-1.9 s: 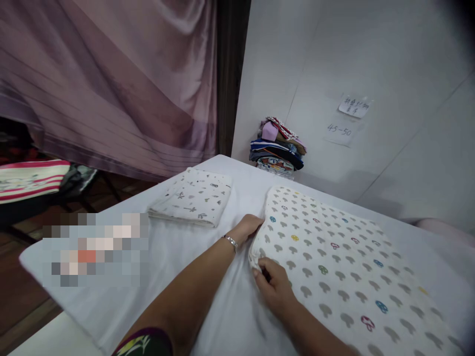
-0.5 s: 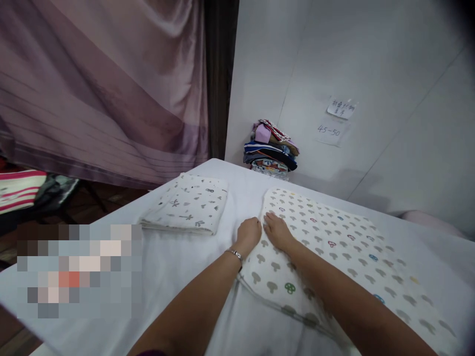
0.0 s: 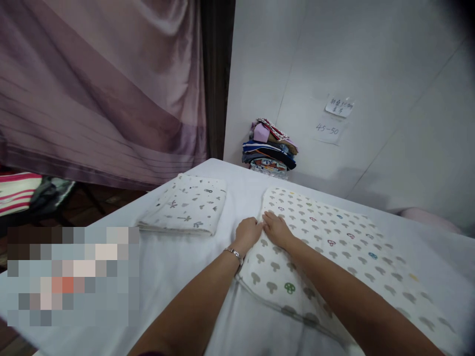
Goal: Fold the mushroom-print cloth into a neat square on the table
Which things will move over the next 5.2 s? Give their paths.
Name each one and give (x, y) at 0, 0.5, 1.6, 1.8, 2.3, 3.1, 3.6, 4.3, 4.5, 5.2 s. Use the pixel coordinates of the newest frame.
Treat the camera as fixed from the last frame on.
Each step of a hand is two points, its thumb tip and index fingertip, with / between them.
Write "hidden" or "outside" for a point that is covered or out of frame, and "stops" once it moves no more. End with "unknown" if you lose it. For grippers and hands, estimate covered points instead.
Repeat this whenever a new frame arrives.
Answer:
white mushroom-print cloth: (331, 241) (320, 244) (332, 243) (331, 243) (323, 245) (313, 241) (311, 240) (316, 240) (325, 246) (333, 256)
left hand: (262, 223)/(258, 228) (257, 225)/(256, 226) (266, 205)/(261, 209) (264, 205)/(261, 206) (264, 205)/(261, 206) (265, 203)/(261, 205) (265, 204)/(260, 204) (267, 207)/(261, 209) (263, 220)/(256, 218) (260, 246)/(251, 241)
right hand: (264, 224)/(261, 217) (333, 250)/(330, 240) (319, 251)/(313, 242) (319, 251)/(312, 241) (320, 245)/(313, 236) (353, 224)/(354, 220) (351, 215)/(353, 212) (417, 302)/(410, 287) outside/(453, 338) unknown

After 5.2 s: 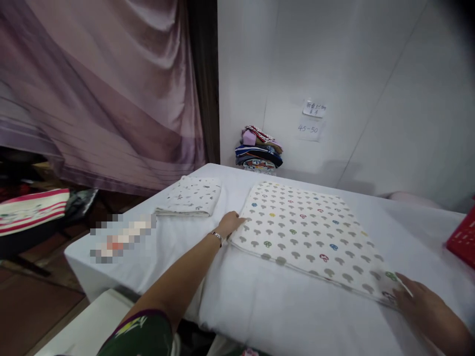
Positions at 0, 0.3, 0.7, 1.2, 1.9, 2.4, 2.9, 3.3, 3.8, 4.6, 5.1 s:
white mushroom-print cloth: (299, 222) (300, 220) (299, 214) (289, 214) (287, 215) (288, 216) (289, 216) (293, 216) stops
left hand: (245, 220)/(239, 219) (240, 231)/(236, 228) (238, 232)/(236, 228) (235, 233)/(233, 230) (236, 232)/(234, 235) (238, 236)/(238, 238) (235, 224)/(235, 236) (239, 219)/(236, 226) (242, 214)/(243, 217) stops

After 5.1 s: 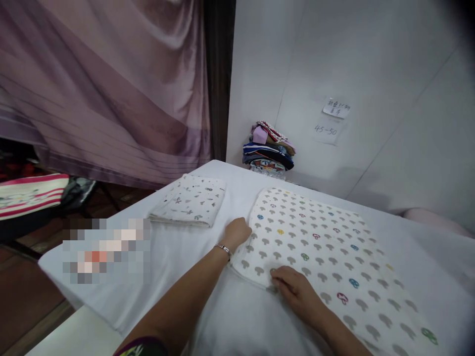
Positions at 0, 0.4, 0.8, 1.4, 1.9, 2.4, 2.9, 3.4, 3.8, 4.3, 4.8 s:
left hand: (246, 230)/(246, 228) (243, 229)/(245, 224) (248, 220)/(245, 224) (249, 218)/(246, 222) (249, 218)/(245, 222) (249, 219)/(247, 222) (248, 220)/(245, 223) (249, 220)/(246, 223) (249, 220)/(246, 223) stops
right hand: (277, 280)/(270, 280) (283, 284)/(275, 284) (298, 293)/(289, 291) (379, 305)/(372, 291) (392, 314)/(386, 295) (301, 225)/(302, 216) (295, 201)/(299, 199) (272, 195)/(276, 191) (262, 193)/(267, 189) (317, 206)/(318, 202) (355, 224)/(357, 222)

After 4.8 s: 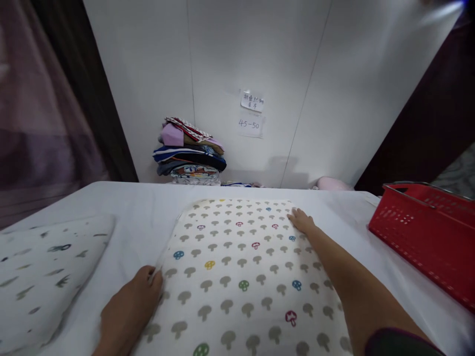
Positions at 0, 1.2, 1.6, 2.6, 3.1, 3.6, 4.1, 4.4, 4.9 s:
white mushroom-print cloth: (244, 254) (255, 266) (254, 289) (244, 296) (244, 300) (239, 309) (240, 298) (242, 293) (245, 287)
left hand: (161, 272)/(155, 277) (164, 284)/(156, 289) outside outside outside outside outside outside outside

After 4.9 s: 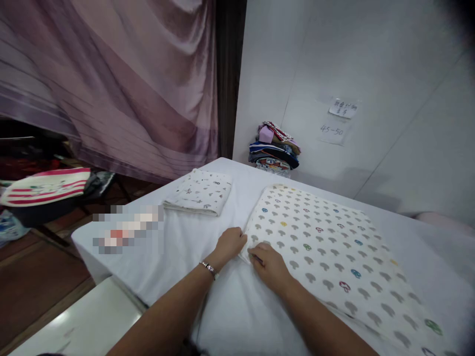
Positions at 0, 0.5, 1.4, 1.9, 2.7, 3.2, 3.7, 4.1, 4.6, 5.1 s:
left hand: (244, 237)/(242, 243) (241, 234)/(237, 242) (241, 232)/(239, 236) (245, 225)/(242, 233) (259, 200)/(255, 207) (259, 199)/(254, 205) (261, 195)/(258, 198) (263, 189)/(259, 194) (266, 187)/(262, 189) (269, 184)/(263, 185)
right hand: (255, 258)/(246, 255) (350, 294)/(344, 294) (446, 346)/(439, 334) (425, 332)/(425, 322) (386, 256)/(393, 253) (383, 252)/(388, 247) (377, 237)/(380, 234) (373, 227)/(381, 229) (370, 223)/(372, 220) (366, 217)/(367, 219)

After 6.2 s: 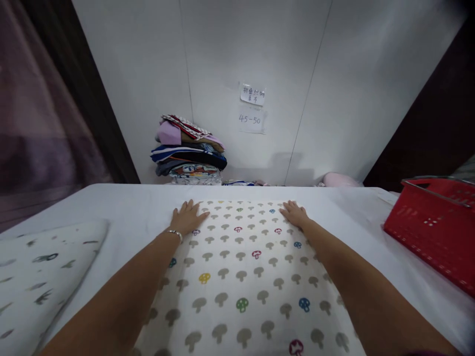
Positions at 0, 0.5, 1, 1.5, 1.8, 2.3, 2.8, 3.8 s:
white mushroom-print cloth: (245, 265) (245, 265) (245, 265) (245, 265) (245, 265) (245, 265) (254, 269) (255, 274)
left hand: (207, 212)/(198, 203) (164, 298)/(169, 268) outside outside outside outside outside outside
right hand: (282, 208)/(284, 203) (340, 291)/(331, 266) outside/(375, 320) outside/(364, 343) outside/(361, 340) outside/(358, 353) outside outside

